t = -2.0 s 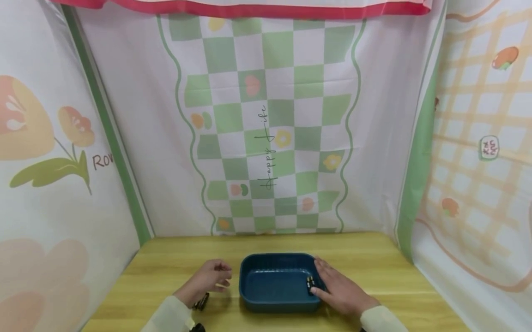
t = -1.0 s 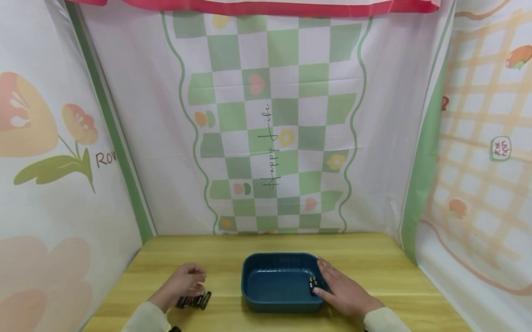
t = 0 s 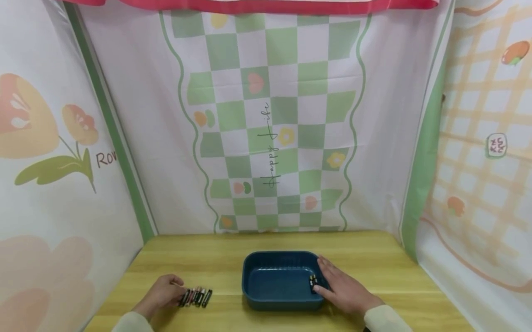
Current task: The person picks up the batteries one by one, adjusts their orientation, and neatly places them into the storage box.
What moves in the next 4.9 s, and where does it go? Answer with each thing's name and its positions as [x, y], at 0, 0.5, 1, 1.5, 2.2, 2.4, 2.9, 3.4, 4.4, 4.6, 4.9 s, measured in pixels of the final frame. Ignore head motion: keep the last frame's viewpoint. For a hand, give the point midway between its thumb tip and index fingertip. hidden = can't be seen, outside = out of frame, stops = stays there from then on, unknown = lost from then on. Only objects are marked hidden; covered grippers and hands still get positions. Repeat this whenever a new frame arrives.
blue battery: hidden hidden hidden [179, 300] [177, 300] [177, 300] [177, 297] [180, 288] [204, 280] [210, 277] [215, 276]
left hand: [196, 289] [196, 291] [193, 292] [193, 294] [192, 296] [191, 295] [190, 292] [192, 283] [216, 274] [221, 272] [227, 270]

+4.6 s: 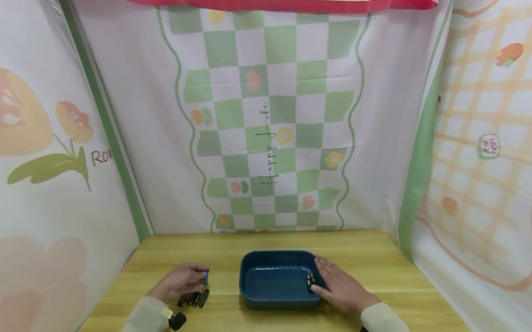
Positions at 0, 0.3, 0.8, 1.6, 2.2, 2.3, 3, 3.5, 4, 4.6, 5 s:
blue battery: [206, 278] [212, 276] [222, 270] [238, 261] [254, 260] [257, 260] [269, 260] [279, 259] [289, 266] [300, 276] [303, 278]
left hand: [218, 272] [224, 271] [235, 263] [251, 256] [266, 255] [269, 255] [282, 255] [292, 255] [301, 262] [312, 273] [316, 276]

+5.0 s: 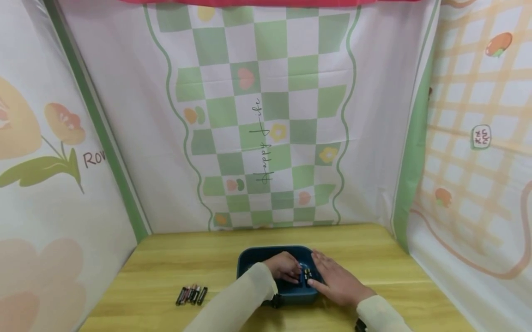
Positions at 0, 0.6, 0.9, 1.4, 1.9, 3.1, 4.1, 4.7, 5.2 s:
left hand: [313, 271] [314, 275] [313, 275] [312, 272] [306, 271] [265, 258] [211, 270] [198, 279] [191, 286]

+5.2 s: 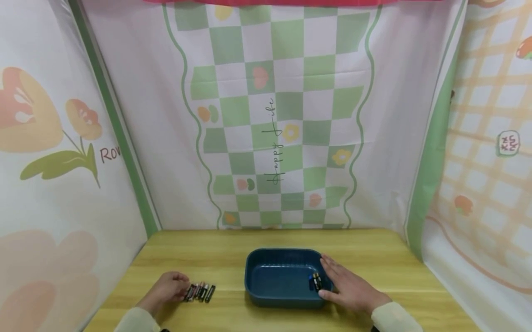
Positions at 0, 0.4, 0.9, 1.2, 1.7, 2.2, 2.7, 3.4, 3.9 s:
black battery with copper top: [189, 293] [189, 293] [190, 293] [188, 293] [188, 287] [187, 281] [188, 279] [197, 269] [209, 264]
left hand: [199, 283] [198, 287] [200, 291] [200, 292] [199, 284] [199, 278] [199, 275] [208, 265] [222, 259]

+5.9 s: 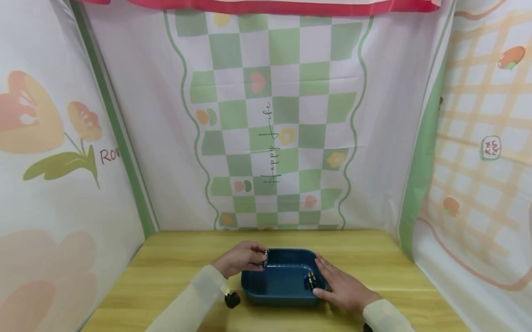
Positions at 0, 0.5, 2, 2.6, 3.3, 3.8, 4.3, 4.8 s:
black battery with copper top: [265, 258] [275, 256] [293, 265] [295, 274] [301, 281] stops
left hand: [278, 254] [287, 252] [306, 261] [308, 274] [314, 278] [313, 277] [313, 276] [311, 272]

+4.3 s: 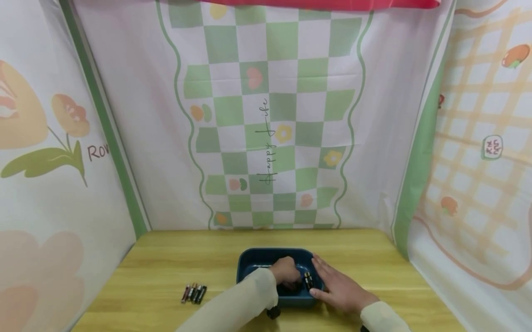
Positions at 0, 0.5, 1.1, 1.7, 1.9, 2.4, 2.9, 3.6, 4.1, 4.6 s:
left hand: [310, 277] [308, 273] [293, 271] [272, 264] [266, 263] [245, 266] [224, 271] [202, 275] [191, 280] [196, 285]

